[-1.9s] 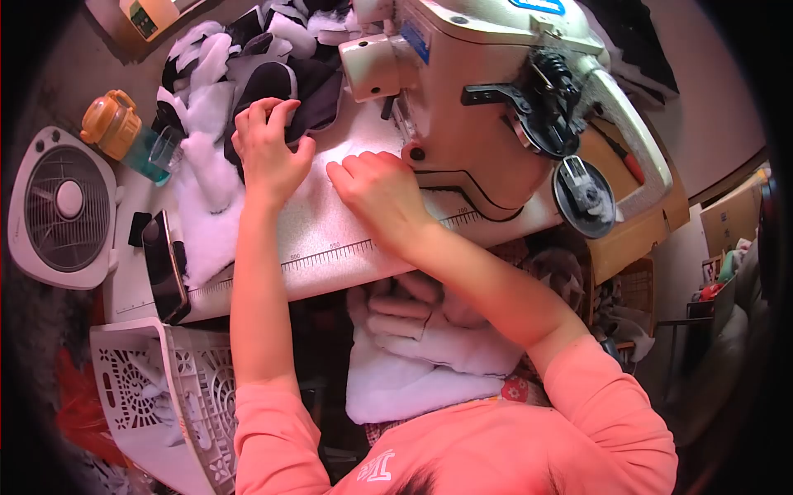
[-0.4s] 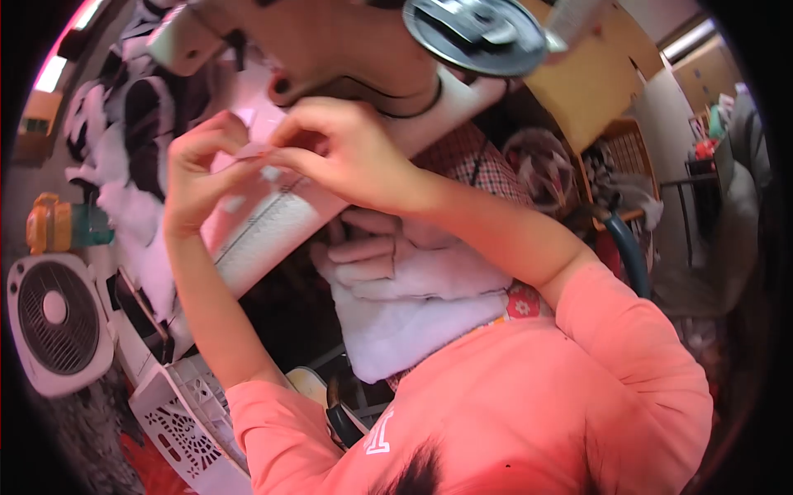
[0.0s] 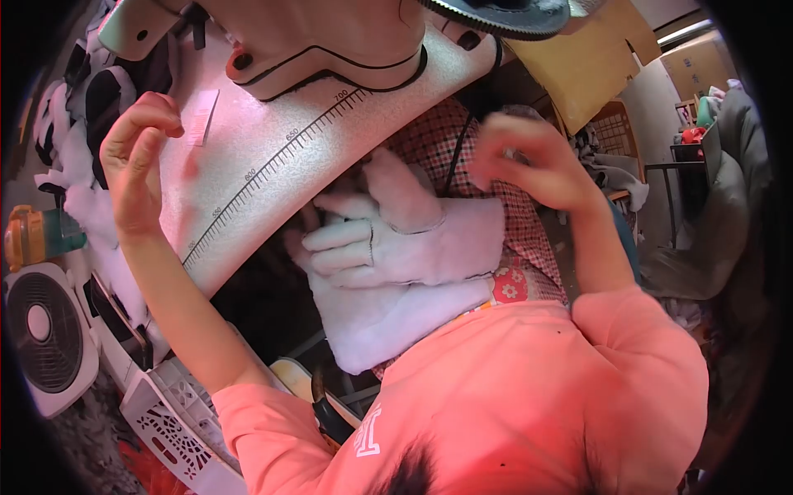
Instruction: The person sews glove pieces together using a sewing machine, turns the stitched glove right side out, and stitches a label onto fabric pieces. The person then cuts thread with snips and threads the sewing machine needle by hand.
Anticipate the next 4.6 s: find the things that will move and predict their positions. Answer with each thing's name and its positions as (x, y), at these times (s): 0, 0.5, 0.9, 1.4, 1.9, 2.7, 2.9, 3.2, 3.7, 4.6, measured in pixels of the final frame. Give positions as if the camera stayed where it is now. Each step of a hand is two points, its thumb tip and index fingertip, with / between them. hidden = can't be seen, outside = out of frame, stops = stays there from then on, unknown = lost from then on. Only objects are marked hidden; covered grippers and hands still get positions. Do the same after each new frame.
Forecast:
white fabric label: hidden hidden hidden (472, 210) (450, 225) (456, 218) (461, 220) (463, 201) (439, 157) (371, 50)
stitched white fleece glove: (415, 235) (417, 239) (402, 235) (430, 214) (429, 188) (431, 198) (430, 193) (430, 182) (398, 146) (395, 145)
left hand: (161, 140)/(172, 133) (225, 193)/(227, 202) (429, 288)/(390, 268) (411, 211)/(394, 195) (399, 180)/(407, 194) (429, 201)/(414, 205) (438, 200)/(421, 201) (432, 171)/(419, 171) (366, 8)/outside outside
right hand: (487, 175)/(477, 166) (486, 235)/(476, 226) (484, 227)/(502, 210) (502, 184)/(519, 167) (459, 223)/(461, 201) (453, 206)/(471, 200) (463, 208)/(477, 206) (462, 191)/(480, 181) (469, 27)/outside outside

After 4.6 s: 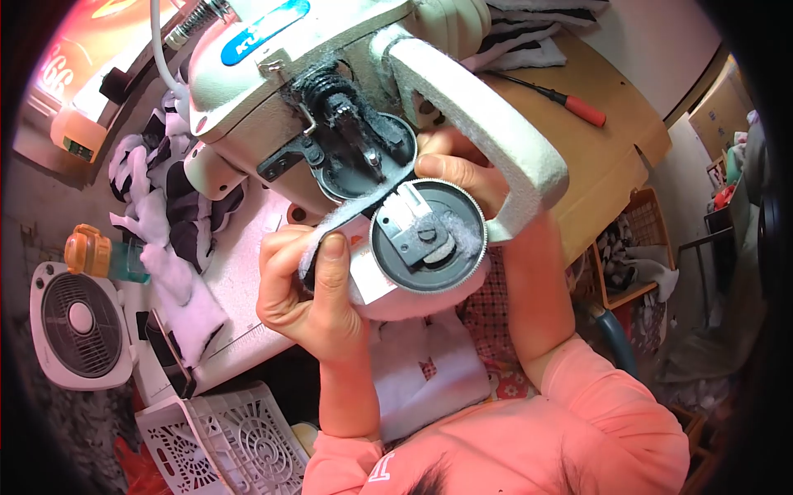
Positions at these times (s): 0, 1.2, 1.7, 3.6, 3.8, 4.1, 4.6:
stitched white fleece glove: (403, 297) (456, 290) (439, 373) (217, 483) outside (232, 487) (217, 494)
left hand: (342, 236)/(329, 236) (348, 229)/(358, 228) (413, 343)/(421, 342) (246, 454)/(246, 450) (234, 463)/(230, 454) (238, 484)/(227, 475) (235, 470)/(229, 451)
right hand: (415, 164)/(416, 159) (431, 198)/(416, 175) (463, 346)/(449, 332) (432, 422)/(411, 415) (429, 423)/(408, 415) (431, 421)/(411, 415) (432, 417)/(413, 410)

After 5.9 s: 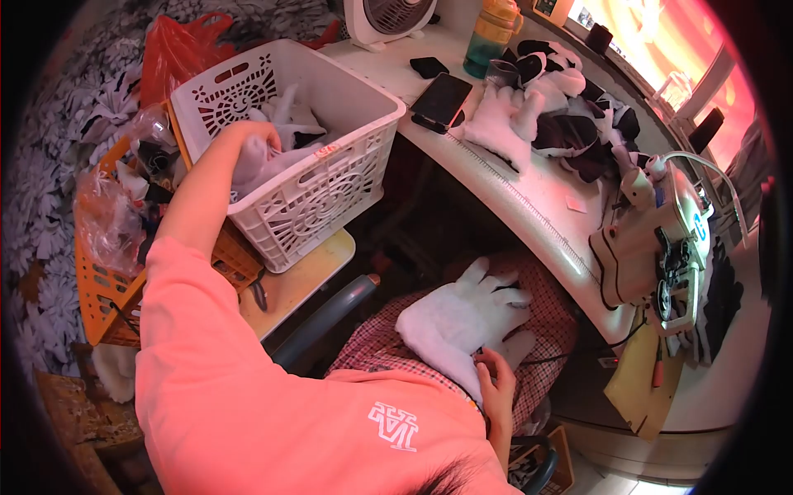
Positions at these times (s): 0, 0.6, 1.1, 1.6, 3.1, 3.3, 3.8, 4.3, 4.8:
dark and white fleece thumb piece: hidden hidden (639, 199) (605, 155) (599, 249) stops
dark and white fleece thumb piece: hidden hidden hidden hidden (500, 90) (519, 111) (501, 185) (528, 263) (524, 301)
dark and white fleece thumb piece: hidden hidden hidden hidden (560, 120) (595, 161) (581, 254) (606, 364) (585, 374)
left hand: (266, 160)/(278, 153) (264, 66)/(271, 57) (574, 141)/(570, 116) (592, 169)/(592, 167) (545, 121)/(538, 125) (569, 165)/(560, 161) (562, 260)/(561, 244) (569, 359)/(580, 337) (580, 366)/(585, 360)
right hand: (481, 367)/(486, 351) (490, 365)/(494, 352) (503, 368)/(507, 358) (510, 377)/(516, 366) (539, 333)/(550, 316) (563, 332)/(582, 314) (615, 387)/(618, 384) (614, 405)/(624, 376) (602, 380)/(590, 361)

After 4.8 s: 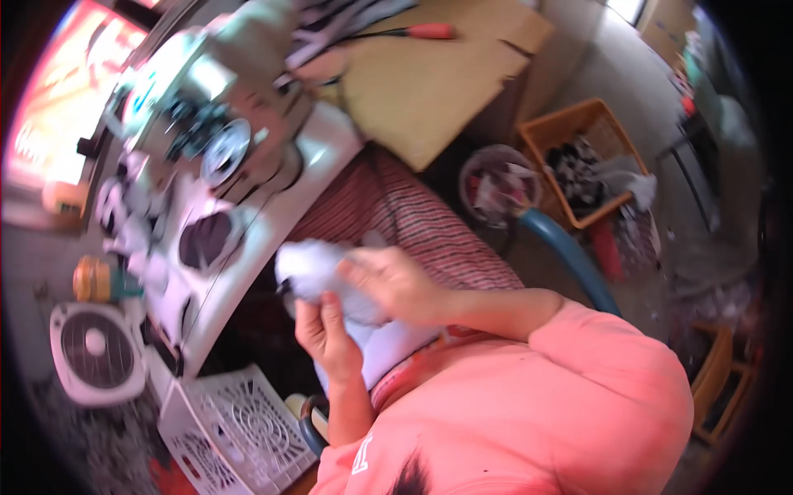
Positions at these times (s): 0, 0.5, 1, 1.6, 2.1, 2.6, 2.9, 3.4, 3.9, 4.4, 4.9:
white glove panel with thumb hole: (384, 340) (384, 340) (371, 319) (350, 306) (270, 262) (277, 295) (274, 297) (203, 234) (180, 192) (174, 184) (175, 184)
dark and white fleece thumb piece: (310, 270) (182, 236) stops
dark and white fleece thumb piece: (337, 282) (413, 236) (408, 300) (379, 252) (310, 278) (268, 266) (265, 266) (250, 217) (225, 207) (221, 197) (225, 199)
left hand: (320, 298)/(318, 280) (175, 282)/(170, 276) (356, 314)/(346, 303) (289, 282)/(286, 283) (212, 241)/(213, 246) (249, 235)/(249, 235) (244, 241)/(247, 239) (238, 205)/(227, 190) (203, 171)/(191, 153) (208, 158)/(196, 147) (208, 156)/(198, 146)
right hand: (340, 265)/(324, 265) (394, 207)/(383, 217) (393, 293)/(391, 280) (366, 226)/(374, 221) (291, 260)/(296, 254) (263, 248)/(265, 230) (265, 248)/(266, 229) (258, 183)/(259, 162) (253, 141)/(253, 124) (238, 140)/(236, 100) (246, 155)/(233, 124)

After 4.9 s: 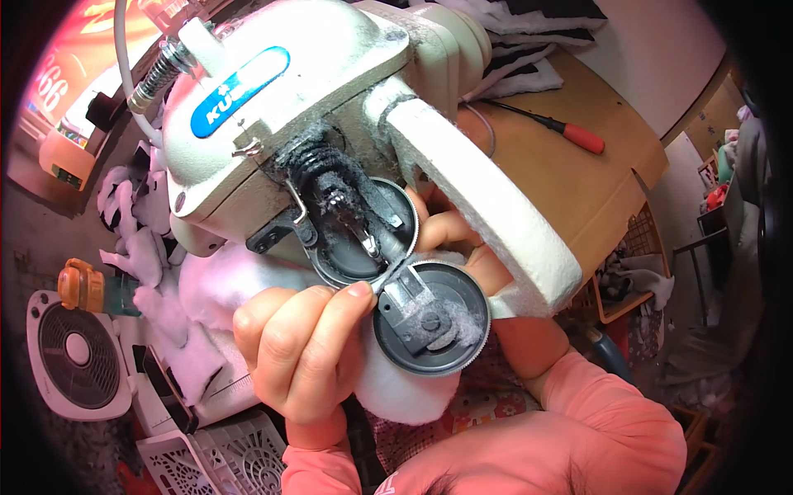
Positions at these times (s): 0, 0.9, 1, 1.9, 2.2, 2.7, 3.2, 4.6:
white glove panel with thumb hole: (254, 282) (369, 383) (364, 384) (363, 379) (359, 382) (374, 395) stops
sewing machine handwheel: (468, 49) (468, 49) (468, 49) (468, 49) (468, 49) (468, 49) (468, 49) (448, 42)
left hand: (361, 290)/(361, 284) (424, 374)/(421, 370) (423, 373)/(419, 367) (416, 365)/(414, 358) (416, 365)/(414, 359) (289, 358)/(284, 344) (404, 201)/(534, 119) (399, 259)/(475, 206)
right hand: (398, 275)/(392, 224) (493, 104)/(478, 80) (491, 109)/(480, 97) (405, 260)/(399, 220) (440, 207)/(435, 186) (492, 13)/(501, 5) (549, 20)/(538, 12) (459, 6)/(426, 15)

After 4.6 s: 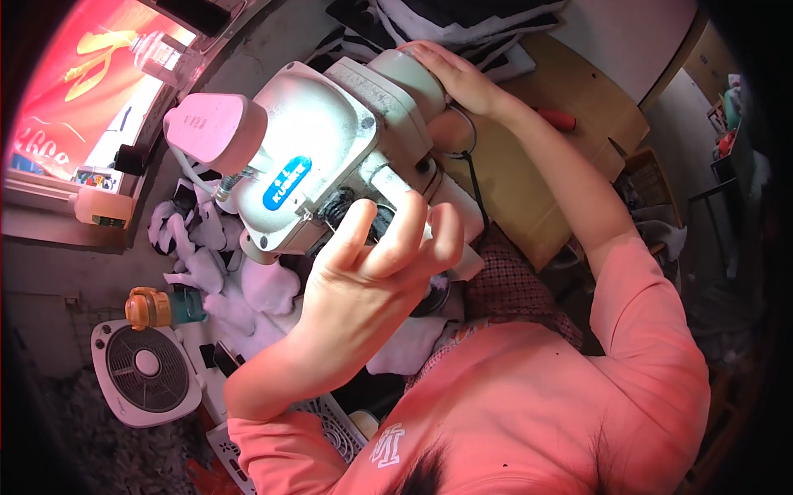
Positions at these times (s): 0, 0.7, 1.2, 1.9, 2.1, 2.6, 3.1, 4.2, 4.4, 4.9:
left hand: (390, 255)/(422, 226) (346, 268)/(347, 252) (372, 272)/(378, 249) (387, 261)/(383, 246) (390, 267)/(387, 250) (379, 270)/(389, 250) (359, 261)/(371, 253) (383, 245)/(390, 238) (344, 272)/(334, 282) (365, 282)/(341, 276)
right hand: (416, 49)/(394, 52) (395, 50)/(408, 84) (405, 41)/(398, 65) (404, 42)/(393, 62) (405, 41)/(392, 63) (405, 40)/(390, 62) (415, 53)/(410, 51) (408, 238)/(399, 234) (430, 237)/(440, 233) (445, 223)/(447, 226)

